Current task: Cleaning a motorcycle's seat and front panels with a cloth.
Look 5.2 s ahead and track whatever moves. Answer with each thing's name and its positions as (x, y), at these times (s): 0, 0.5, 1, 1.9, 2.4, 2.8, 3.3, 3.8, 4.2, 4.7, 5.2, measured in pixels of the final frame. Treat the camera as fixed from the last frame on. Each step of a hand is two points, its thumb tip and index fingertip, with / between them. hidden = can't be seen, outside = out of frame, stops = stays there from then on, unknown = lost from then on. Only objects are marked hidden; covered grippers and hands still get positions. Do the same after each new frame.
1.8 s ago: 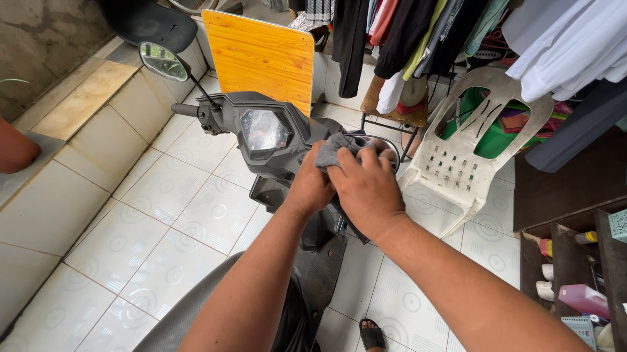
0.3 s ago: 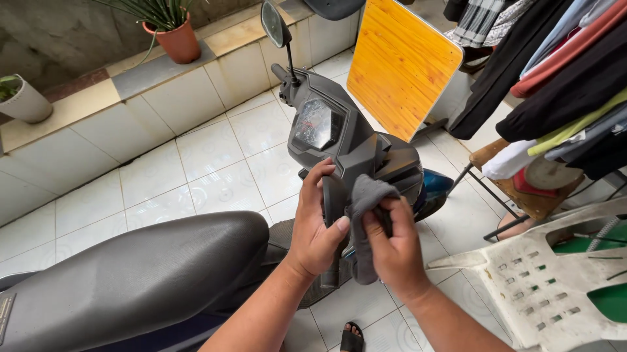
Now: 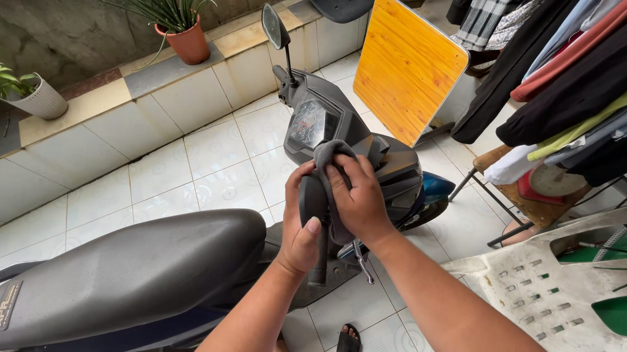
gray cleaning cloth: (333, 176) (314, 204) (315, 212) (280, 233) (303, 188) (318, 182) (333, 169) (319, 228) (336, 171) (329, 230) (346, 246)
left hand: (319, 221)/(314, 163) (291, 186)/(315, 168) (290, 187)/(318, 178) (258, 212)/(280, 176) (219, 220)/(252, 189) (293, 241)/(283, 238) (299, 247)/(287, 242) (301, 252)/(287, 241) (297, 251)/(283, 244) (291, 255)/(275, 246) (282, 256)/(271, 250)
right hand: (331, 174)/(330, 162) (308, 201)/(309, 186) (303, 212)/(316, 181) (284, 271)/(278, 253) (303, 212)/(296, 179) (325, 181)/(315, 165) (336, 167)/(329, 158) (333, 231)/(325, 227) (348, 171)/(339, 160) (344, 237)/(330, 231) (353, 240)/(356, 218)

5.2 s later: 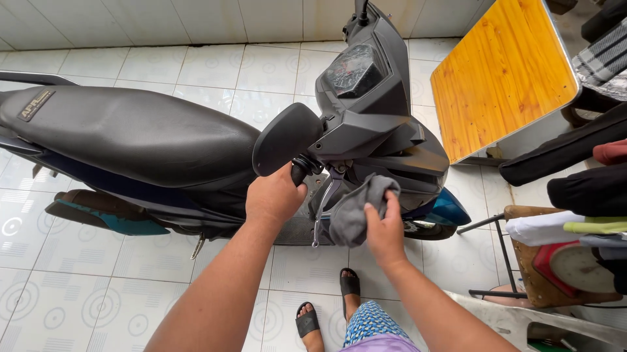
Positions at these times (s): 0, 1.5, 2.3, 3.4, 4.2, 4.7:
gray cleaning cloth: (359, 207) (366, 193) (367, 149) (379, 112) (375, 133) (418, 124)
left hand: (301, 185)/(293, 175) (322, 185)/(308, 183) (328, 182)/(314, 185) stops
right hand: (369, 205)/(381, 188) (368, 166)/(356, 171) (374, 169)/(372, 155) (383, 124)/(378, 117) (367, 158)/(364, 152) (422, 125)/(421, 116)

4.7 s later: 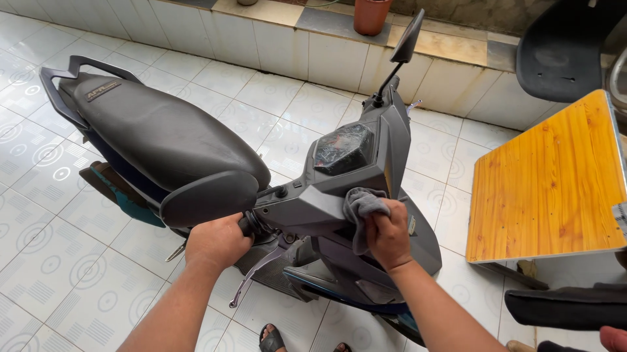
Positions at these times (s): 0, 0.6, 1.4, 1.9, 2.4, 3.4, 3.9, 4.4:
gray cleaning cloth: (362, 210) (395, 173) (358, 213) (340, 246) (387, 262) (345, 240) (388, 269) (361, 240)
left hand: (247, 236)/(238, 233) (250, 234)/(239, 239) (249, 233)/(239, 235) (248, 231)/(236, 233) (243, 224)/(227, 227) (243, 222)/(223, 220) (245, 219)/(226, 215) (250, 228)/(232, 216)
right hand: (366, 213)/(367, 203) (389, 184)/(392, 177) (359, 222)/(360, 211) (337, 270)/(342, 262) (393, 271)/(395, 258) (334, 253)/(336, 253) (379, 274)/(388, 269) (362, 248)/(367, 244)

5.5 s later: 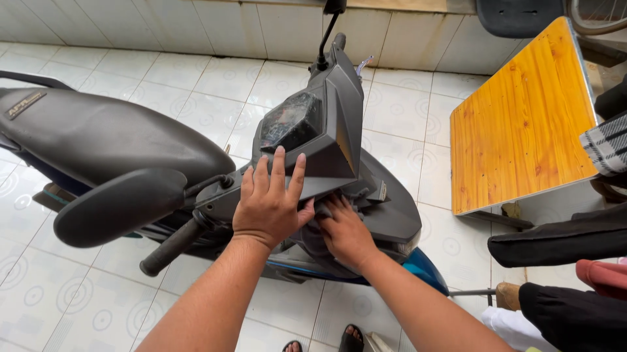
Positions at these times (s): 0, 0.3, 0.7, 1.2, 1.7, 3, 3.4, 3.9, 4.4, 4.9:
gray cleaning cloth: (338, 203) (366, 186) (340, 231) (408, 227) (437, 249) (322, 243) (386, 227) (350, 232) (387, 185) (341, 201)
left hand: (310, 197)/(300, 154) (310, 200)/(308, 158) (311, 199)/(308, 158) (344, 234)/(357, 207) (335, 203)/(327, 202) (284, 198)/(299, 194) (282, 198)/(297, 194) (284, 195)/(297, 192) (285, 200)/(299, 196) (287, 204)/(301, 216)
right hand: (323, 229)/(320, 222) (365, 191)/(369, 181) (343, 256)/(340, 249) (425, 221)/(415, 212) (469, 241)/(447, 228) (325, 251)/(327, 244) (394, 223)/(399, 220) (354, 226)/(357, 225) (382, 186)/(392, 174) (339, 204)/(342, 197)

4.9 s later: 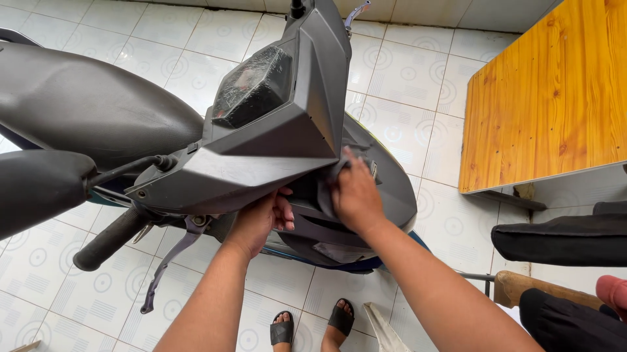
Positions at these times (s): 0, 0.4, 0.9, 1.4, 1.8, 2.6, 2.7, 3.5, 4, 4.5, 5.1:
gray cleaning cloth: (335, 181) (329, 169) (356, 161) (364, 133) (394, 194) (351, 228) (376, 243) (358, 239) (442, 261) (430, 248) (409, 244)
left hand: (273, 183)/(290, 195) (270, 182)/(287, 193) (275, 183)/(292, 195) (273, 182)/(289, 194) (266, 181)/(283, 196) (262, 180)/(271, 189) (280, 195)/(278, 196) (280, 195)/(287, 184) (369, 242)/(373, 213) (377, 241)/(381, 211) (377, 240)/(378, 211)
right hand: (333, 184)/(336, 177) (325, 168)/(329, 147) (324, 125)/(322, 115) (366, 143)/(358, 126) (395, 207)/(396, 177) (338, 234)/(362, 220) (363, 237)/(381, 235) (347, 243)/(365, 229) (441, 270)/(447, 271) (423, 257)/(426, 250) (390, 250)/(409, 244)

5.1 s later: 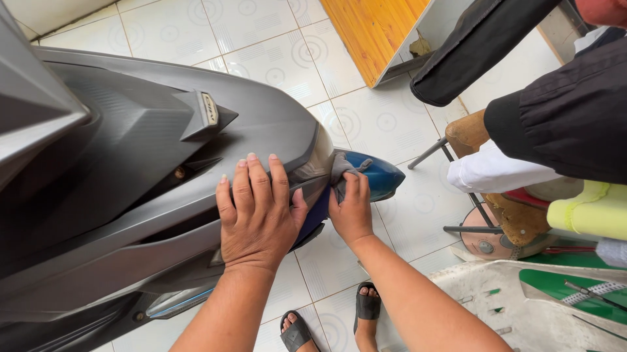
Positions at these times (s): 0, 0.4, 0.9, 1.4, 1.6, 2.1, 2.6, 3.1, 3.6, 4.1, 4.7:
gray cleaning cloth: (344, 172) (396, 181) (389, 164) (395, 165) (336, 189) (390, 165) (190, 175) (162, 127) outside outside outside
left hand: (294, 188)/(271, 156) (300, 180)/(277, 148) (301, 180)/(277, 148) (300, 176)/(276, 144) (300, 178)/(275, 146) (294, 178)/(273, 148) (189, 215)/(176, 204) (106, 203)/(77, 172) (133, 170)/(110, 154) (119, 185)/(90, 141) outside
right hand: (330, 190)/(344, 173) (407, 184)/(415, 170) (379, 173)/(392, 165) (388, 164)/(400, 159) (326, 203)/(333, 188) (390, 148)/(395, 142) (203, 205)/(189, 191) (155, 144)/(152, 127) outside outside outside

